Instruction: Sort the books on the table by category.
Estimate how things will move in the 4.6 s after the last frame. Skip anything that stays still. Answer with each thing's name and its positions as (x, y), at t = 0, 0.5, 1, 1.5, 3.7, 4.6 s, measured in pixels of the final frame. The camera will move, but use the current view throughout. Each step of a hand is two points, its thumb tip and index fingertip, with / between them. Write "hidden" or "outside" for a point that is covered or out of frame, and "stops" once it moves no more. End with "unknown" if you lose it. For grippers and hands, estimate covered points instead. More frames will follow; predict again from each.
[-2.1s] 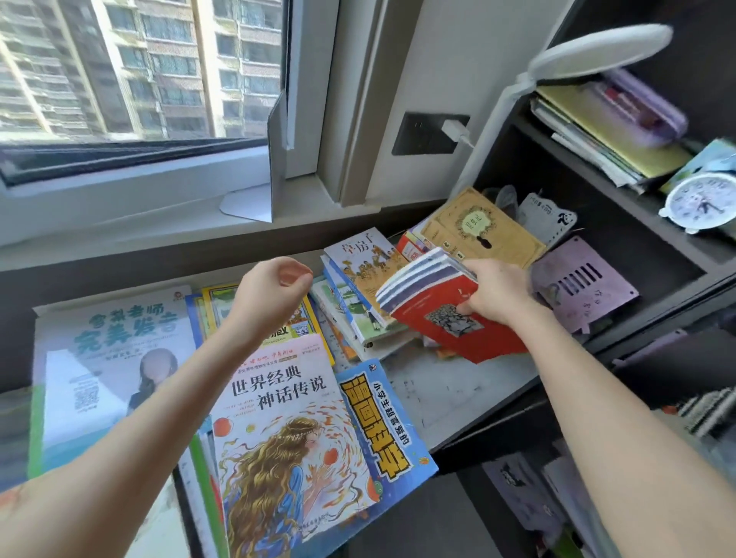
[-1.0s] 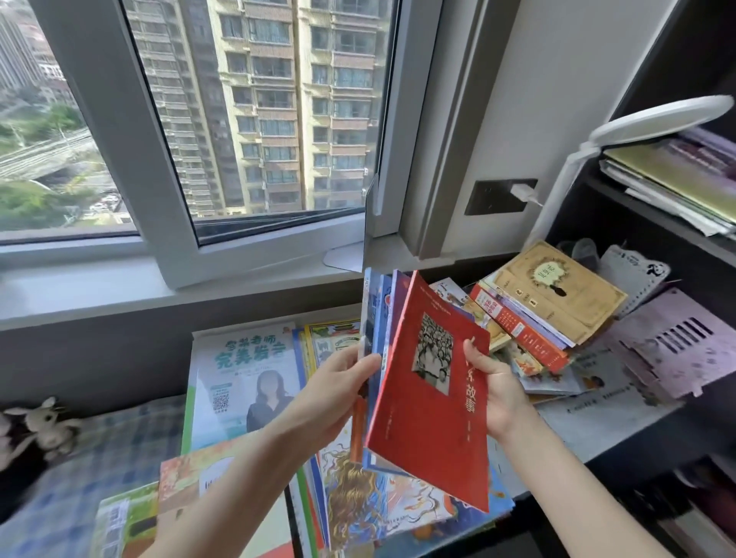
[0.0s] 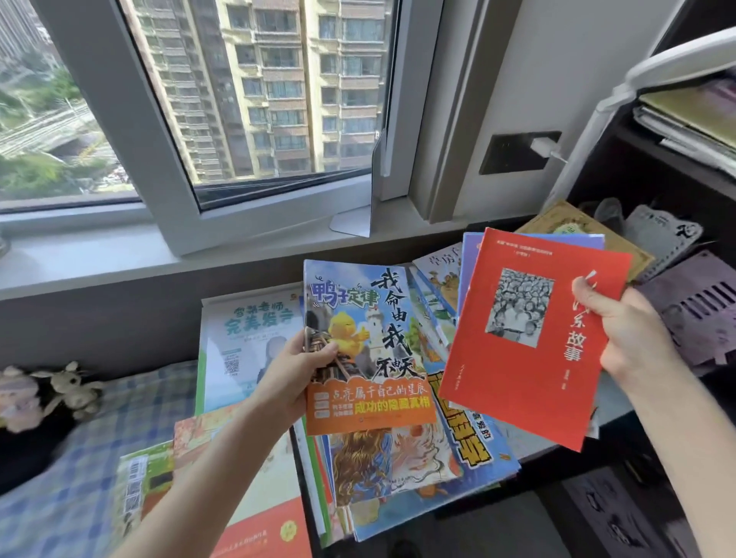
red book with black-and-white photo (with thin books behind it): (534, 336) (610, 288) (636, 208) (618, 250) hidden (528, 298)
blue duck book with orange band: (366, 345) (382, 298) (510, 361) (521, 398) hidden hidden
blue cartoon book with large brush lettering: (471, 270) (626, 190) (668, 120) (669, 210) hidden (534, 407)
left hand: (341, 348)/(338, 341) (363, 297)/(360, 287) (499, 331)/(505, 318) (506, 367)/(512, 364) unknown
right hand: (562, 273)/(575, 272) (640, 237)/(646, 223) (669, 171)/(685, 150) (654, 240)/(679, 223) unknown

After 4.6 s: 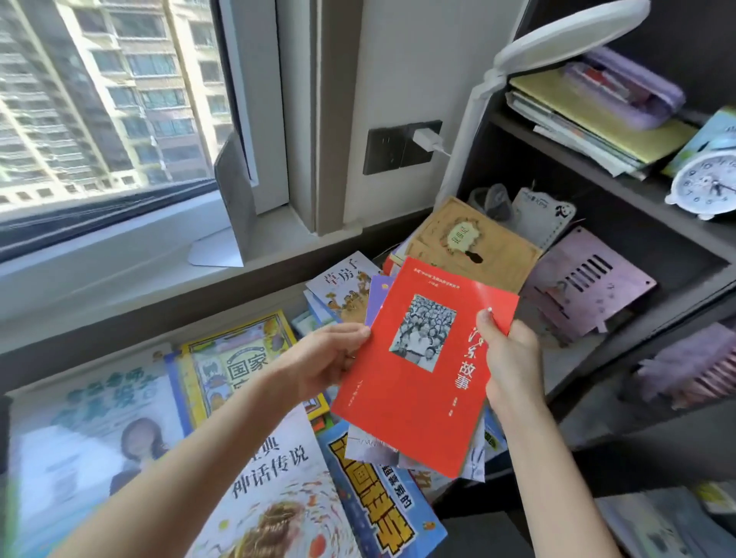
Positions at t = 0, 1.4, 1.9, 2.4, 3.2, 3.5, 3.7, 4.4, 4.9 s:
red book with black-and-white photo (with thin books behind it): (427, 365) (360, 391) (462, 387) (438, 422) (393, 412) stops
tan book with ornate label: (471, 247) (471, 247) (471, 247) (471, 247) (471, 242) (473, 251) (483, 252) (449, 380) (440, 420)
left hand: (373, 330)/(388, 338) (315, 292)/(340, 308) (481, 329)/(477, 325) (443, 378)/(439, 385) (366, 306)/(371, 310) (377, 313)/(383, 315) (382, 284)/(384, 301) (418, 371)/(418, 366) (418, 396)/(415, 397)
right hand: (481, 308)/(478, 324) (402, 296)/(418, 283) (507, 290)/(524, 264) (500, 326)/(500, 311) (500, 290)/(490, 309) (481, 298)/(475, 313) (494, 290)/(503, 296) (514, 354)/(516, 363) (501, 399)/(514, 405)

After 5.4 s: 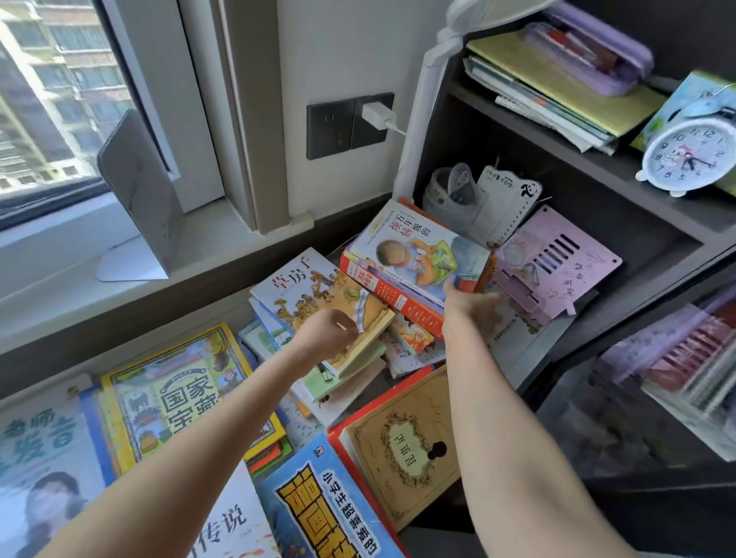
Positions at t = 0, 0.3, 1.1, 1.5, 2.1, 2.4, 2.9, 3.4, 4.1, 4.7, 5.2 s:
white book with sleeping boy illustration: (419, 253) (420, 261) (325, 318) (249, 533) (260, 531) (345, 348) (316, 315) (327, 314) hidden hidden hidden
purple paperback: hidden hidden (418, 279) (418, 279) (418, 279) (418, 279) (418, 279) (414, 257) (315, 305) (319, 316) (315, 320)
orange picture book of Chinese surnames: (484, 274) (484, 274) (484, 274) (484, 274) (484, 274) (484, 274) (484, 274) (484, 274) (484, 274) (423, 256) (254, 219)
left hand: (353, 328)/(357, 328) (328, 329)/(333, 331) (259, 337)/(267, 322) (151, 497)/(177, 450) (173, 480)/(170, 463) (222, 388)/(225, 377) (282, 330)/(277, 312) (306, 329)/(305, 310) (286, 293)/(252, 266) (291, 308)/(289, 295) (224, 240)/(237, 232)
right hand: (451, 273)/(474, 302) (455, 289)/(460, 317) (396, 345)/(390, 335) (300, 509)/(290, 491) (335, 493)/(321, 514) (375, 285)/(361, 292) (360, 287)/(352, 284) (417, 302)/(434, 270) (316, 365)/(320, 364) (416, 309)/(440, 279) (316, 248)/(316, 254)

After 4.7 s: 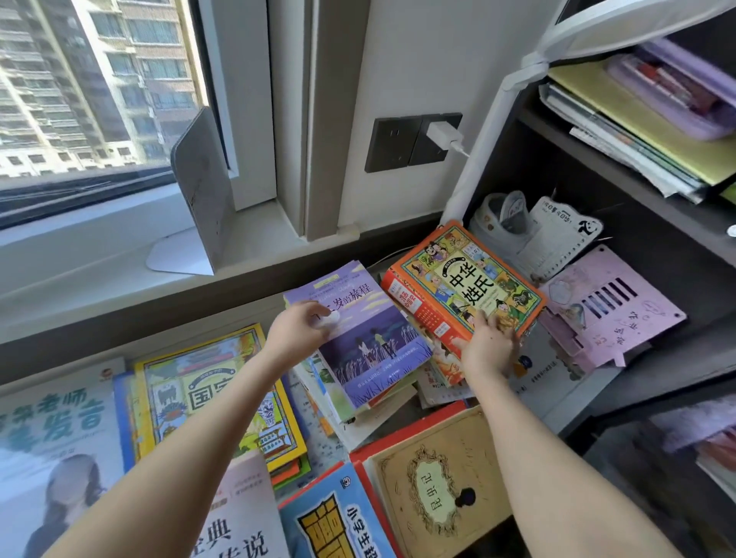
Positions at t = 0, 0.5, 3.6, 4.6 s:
orange picture book of Chinese surnames: (468, 283) (331, 231) (220, 400) (220, 400)
thick red book with cartoon crowd cover: (425, 316) (425, 316) outside (400, 541)
mythology book with long-haired woman: (236, 529) (236, 529) outside outside
left hand: (329, 320)/(328, 306) (289, 252)/(295, 242) outside (279, 348)/(256, 366)
right hand: (454, 338)/(483, 310) (382, 272)/(379, 277) outside (475, 368)/(467, 362)

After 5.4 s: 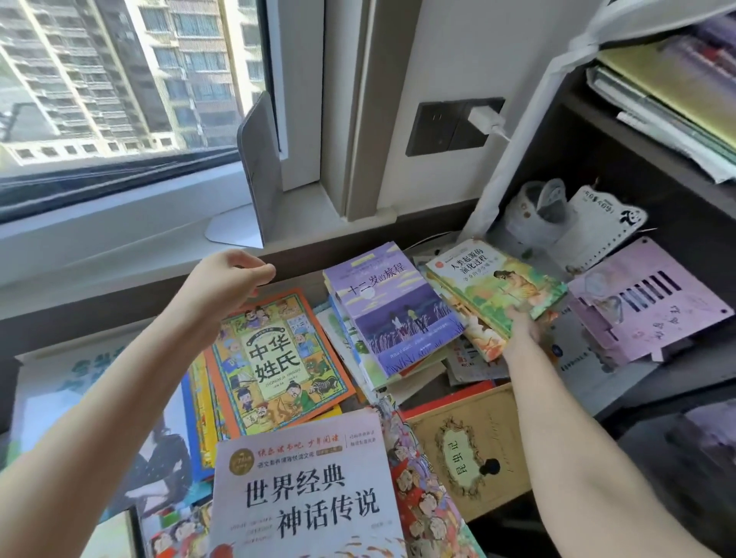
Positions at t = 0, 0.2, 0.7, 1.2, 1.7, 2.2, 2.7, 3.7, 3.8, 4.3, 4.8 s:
green book with caveman illustration: (497, 284) (515, 276) (434, 184) outside outside outside outside hidden hidden hidden hidden
green book with mountain landscape: (460, 306) (478, 301) (379, 218) (111, 360) (169, 444) (1, 399) (206, 441) (348, 516) (360, 521) (401, 543) (401, 543)
Greek mythology book with orange cover: (477, 328) (489, 316) (408, 281) outside outside outside outside (252, 482) (308, 494) (304, 510) (304, 510)
blue book with phoenix illustration: hidden hidden hidden (488, 332) (488, 332) (488, 332) (488, 332) (488, 332) (488, 332) (488, 332) (472, 304)
left hand: (274, 265)/(275, 266) (276, 267)/(276, 270) (350, 255)/(355, 260) outside/(42, 519) outside outside outside (87, 511)/(141, 520) (193, 516)/(226, 512) (220, 426)/(179, 416) (274, 305)/(272, 305)
right hand: (504, 313)/(502, 325) (542, 287)/(553, 309) (498, 230)/(500, 258) (308, 433)/(324, 383) (342, 518)/(341, 537) (392, 555)/outside outside outside outside (479, 432)/(463, 433) (496, 348)/(497, 347)

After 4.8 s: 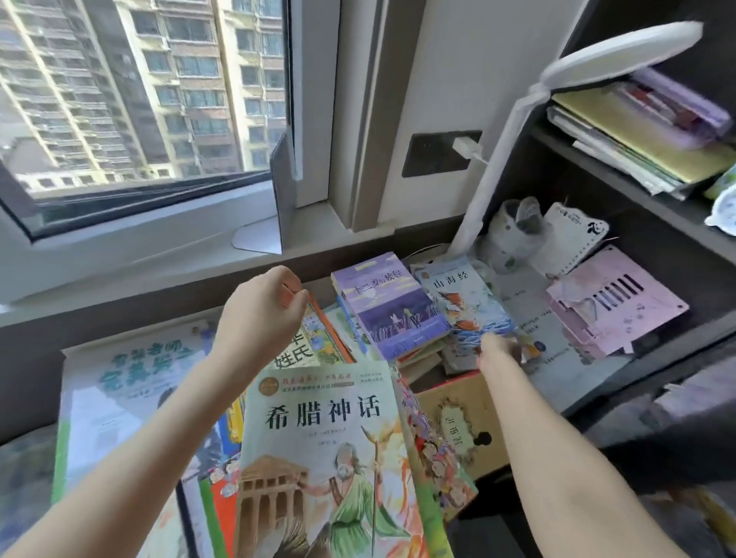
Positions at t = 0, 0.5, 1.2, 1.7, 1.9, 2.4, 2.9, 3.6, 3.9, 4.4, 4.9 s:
blue book with phoenix illustration: (462, 299) (463, 300) (442, 236) (355, 480) (341, 461) stops
magazine with autumn cyclists cover: (486, 356) (486, 356) (486, 356) (486, 356) (486, 356) (466, 312) (465, 315) (487, 223) (359, 272) outside outside
left hand: (304, 285)/(300, 287) (332, 267)/(330, 266) (354, 209)/(341, 226) (324, 386)/(311, 366) (312, 358)/(310, 332) (301, 284)/(302, 276) (326, 270)/(329, 267) (335, 250)/(328, 231) (319, 241)/(278, 107) outside outside
right hand: (484, 335)/(485, 336) (485, 315)/(485, 332) (513, 249)/(519, 256) (432, 487)/(426, 487) (463, 382)/(451, 392) (495, 342)/(503, 351) (485, 337)/(516, 346) (537, 194)/(551, 200) (432, 153)/(467, 146) outside outside

